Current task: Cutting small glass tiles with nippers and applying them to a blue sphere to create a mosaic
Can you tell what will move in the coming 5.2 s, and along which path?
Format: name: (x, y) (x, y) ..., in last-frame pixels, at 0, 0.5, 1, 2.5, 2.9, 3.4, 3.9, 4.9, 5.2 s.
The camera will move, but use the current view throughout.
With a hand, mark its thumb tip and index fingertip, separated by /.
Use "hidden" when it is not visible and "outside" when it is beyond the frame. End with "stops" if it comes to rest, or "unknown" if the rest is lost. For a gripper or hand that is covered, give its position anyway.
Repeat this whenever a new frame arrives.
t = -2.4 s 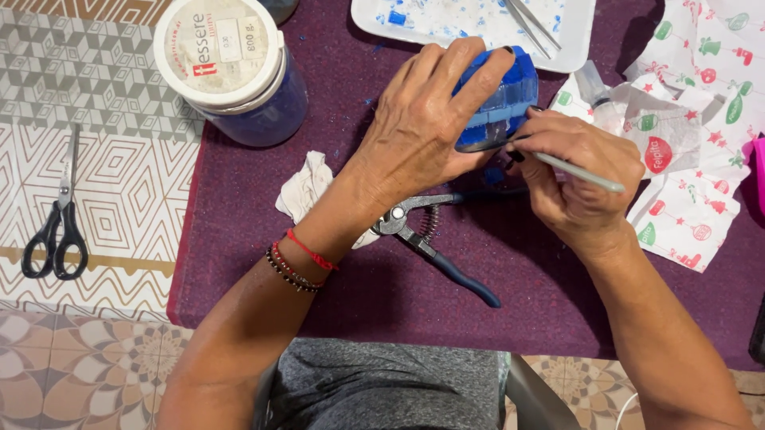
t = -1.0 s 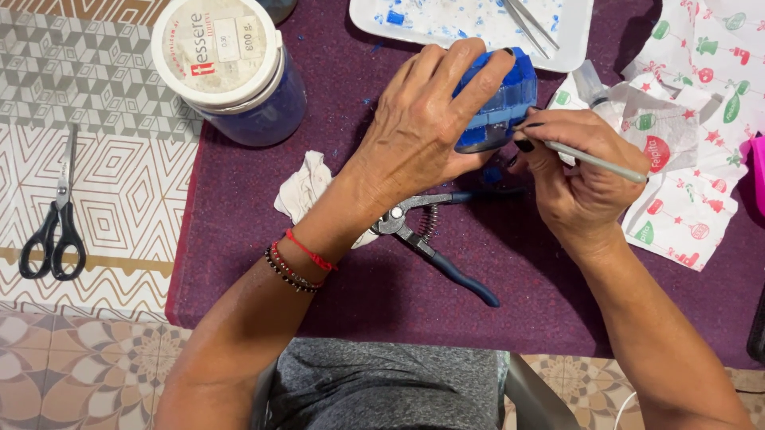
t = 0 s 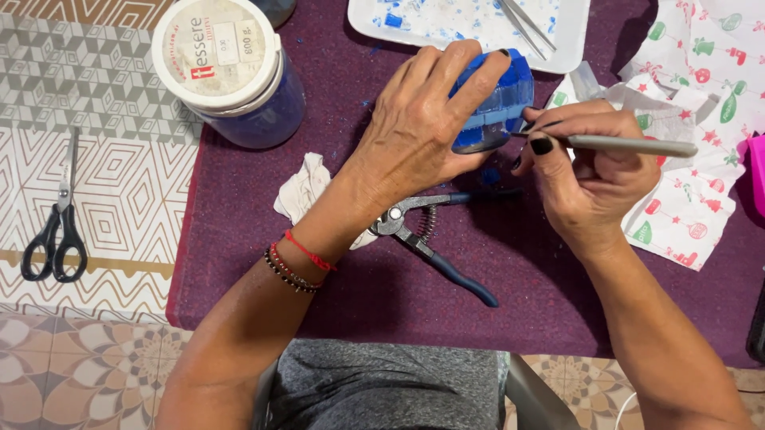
flat metal scraping tool: (601, 142) (726, 80) (624, 112) (600, 161) (605, 112) (584, 115) (624, 83) (630, 87) (677, 92)
crumpled red and green printed napkin: (639, 107) (639, 107) (609, 150) (568, 105) (566, 110) (564, 88) (563, 108) (592, 120) (578, 118)
left hand: (502, 131)/(504, 56) (510, 139)/(508, 67) (496, 134)/(495, 15) (498, 106)/(504, 40) (506, 121)/(506, 80) (507, 106)/(496, 100) (496, 105)/(495, 100) (496, 157)/(502, 48) (498, 153)/(514, 53)
right hand: (541, 132)/(555, 132) (683, 64)/(691, 46) (567, 116)/(579, 76) (592, 158)/(548, 101) (596, 97)/(570, 76) (555, 109)/(542, 98) (628, 70)/(608, 69) (609, 84)/(602, 65) (676, 87)/(703, 22)

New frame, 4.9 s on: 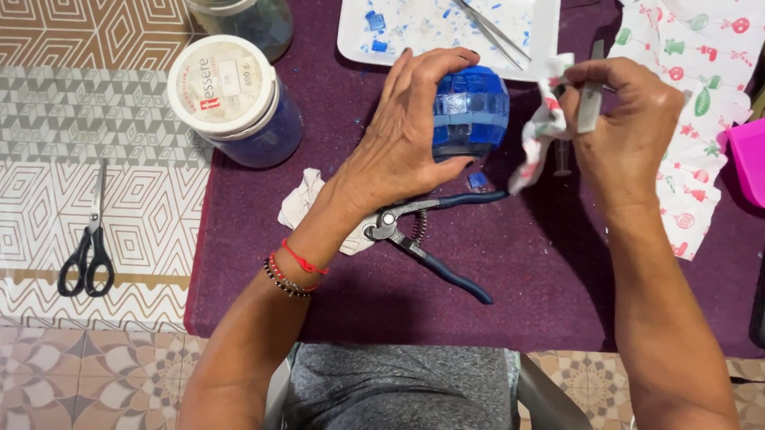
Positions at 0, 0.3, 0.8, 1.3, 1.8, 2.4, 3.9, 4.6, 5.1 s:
flat metal scraping tool: (591, 91) (619, 92) (538, 168) (489, 176) (483, 179) (487, 187) (493, 192) (557, 136) (545, 147)
crumpled red and green printed napkin: (541, 122) (494, 146) stops
left hand: (475, 162)/(465, 65) (479, 159)/(478, 69) (479, 151)/(472, 69) (479, 137)/(465, 68) (468, 137)/(467, 71) (469, 135)/(466, 74) (482, 135)/(471, 81) (483, 149)/(459, 74) (482, 132)/(457, 72)
right hand: (572, 89)/(562, 73) (617, 88)/(631, 32) (503, 146)/(530, 151) (476, 160)/(483, 175) (474, 154)/(482, 179) (467, 150)/(485, 174) (485, 151)/(495, 181) (519, 115)/(564, 117) (510, 130)/(515, 127)

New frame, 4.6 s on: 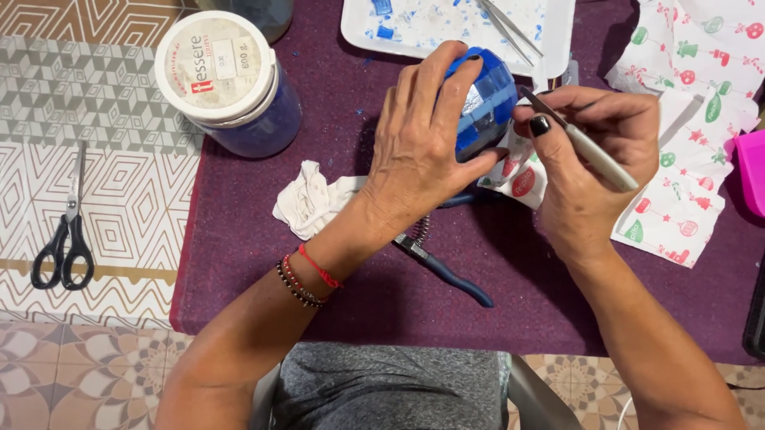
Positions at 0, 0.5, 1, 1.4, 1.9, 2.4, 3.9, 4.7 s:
flat metal scraping tool: (578, 139) (564, 149) (571, 149) (565, 150) (566, 151) (561, 153) (547, 168) (549, 170)
left hand: (493, 147)/(475, 66) (493, 130)/(474, 64) (482, 137)/(477, 72) (488, 141)/(479, 73) (478, 150)/(481, 78) (477, 150)/(479, 79) (494, 129)/(476, 76) (490, 131)/(476, 75)
right hand: (539, 114)/(587, 118) (528, 129)/(533, 127) (534, 128)/(545, 124) (533, 128)/(536, 124) (536, 127)/(539, 125) (530, 127)/(533, 129) (520, 140)/(524, 142) (517, 142)/(524, 145)

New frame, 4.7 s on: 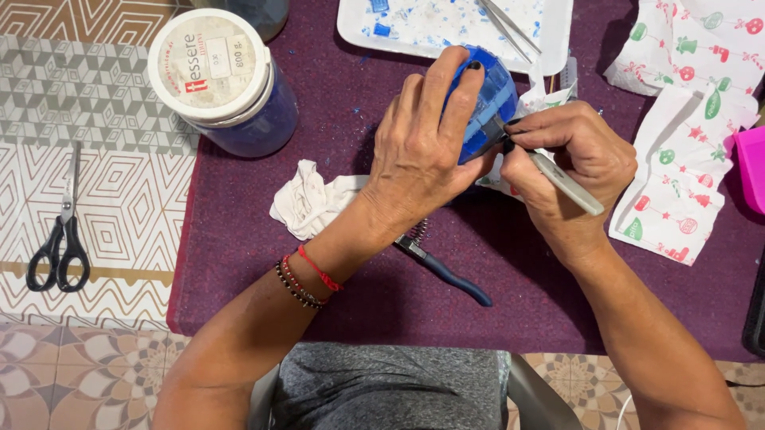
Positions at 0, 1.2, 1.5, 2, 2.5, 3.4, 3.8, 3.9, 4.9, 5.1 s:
flat metal scraping tool: (547, 168) (549, 178) (548, 173) (552, 176) (553, 179) (555, 178) stops
left hand: (488, 129)/(474, 73) (488, 132)/(477, 75) (473, 137)/(478, 79) (480, 139)/(479, 77) (488, 135)/(481, 77) (471, 148)/(487, 78) (486, 140)/(489, 80) (480, 142)/(489, 80) stops
right hand: (515, 140)/(522, 144) (514, 144)/(523, 150) (516, 142)/(522, 145) (509, 147)/(519, 150) (506, 146)/(524, 154) (505, 149)/(521, 154) (500, 149)/(524, 154) (492, 151)/(523, 155) (497, 149)/(520, 158) (509, 151)/(524, 159)

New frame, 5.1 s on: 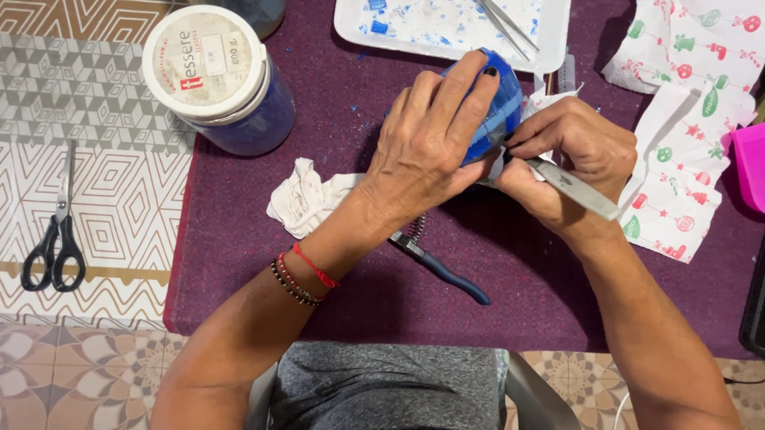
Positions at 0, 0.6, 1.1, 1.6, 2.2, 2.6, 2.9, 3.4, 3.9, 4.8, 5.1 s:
flat metal scraping tool: (557, 177) (553, 175) (558, 176) (571, 169) (604, 126) (521, 176) (516, 176) (532, 172) (540, 174) (533, 179) (545, 174)
left hand: (476, 145)/(490, 76) (476, 144)/(492, 78) (476, 149)/(493, 78) (469, 147)/(487, 68) (495, 134)/(485, 43) (487, 141)/(488, 59) (486, 141)/(489, 61) (481, 140)/(488, 61) (482, 137)/(486, 60) (476, 142)/(489, 63) (483, 142)/(491, 67)
right hand: (507, 149)/(521, 157) (502, 148)/(516, 155) (497, 145)/(520, 158) (526, 142)/(530, 142) (552, 105)/(574, 100) (510, 153)/(514, 148) (503, 149)/(509, 153) (510, 142)/(516, 151) (502, 143)/(528, 150) (500, 148)/(519, 158) (517, 140)/(522, 155)

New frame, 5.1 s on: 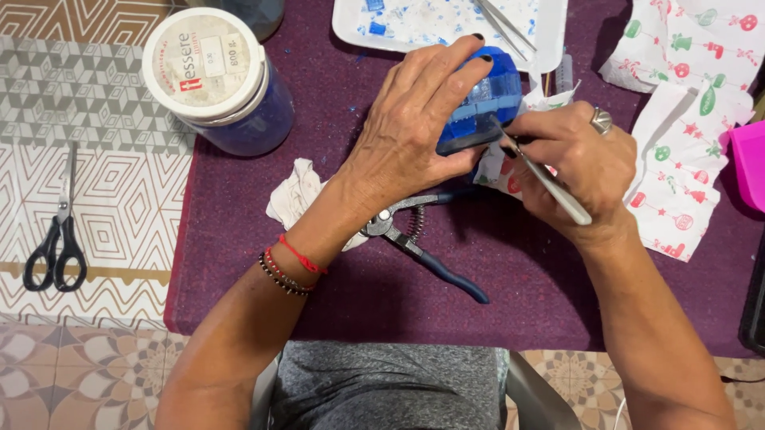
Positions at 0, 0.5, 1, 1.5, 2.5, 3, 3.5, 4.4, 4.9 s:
blue mosaic sphere: (477, 99) (478, 100) (479, 101) (477, 100) (476, 100) (477, 99) (478, 100) (470, 93) (462, 87)
flat metal scraping tool: (540, 172) (531, 170) (537, 170) (540, 169) (532, 178) (535, 178) (558, 193) (528, 218) (633, 121)
left hand: (480, 141)/(487, 66) (483, 140)/(488, 68) (474, 142)/(489, 68) (473, 141)/(487, 69) (478, 140)/(487, 66) (482, 140)/(485, 66) (481, 143)/(487, 66) (479, 133)/(473, 51) (475, 124)/(459, 40)
right hand: (512, 138)/(518, 153) (501, 136)/(523, 158) (507, 132)/(519, 146) (516, 131)/(517, 141) (507, 141)/(516, 152) (508, 136)/(511, 153) (522, 160)/(535, 176) (502, 172)/(508, 176) (627, 123)/(608, 96)

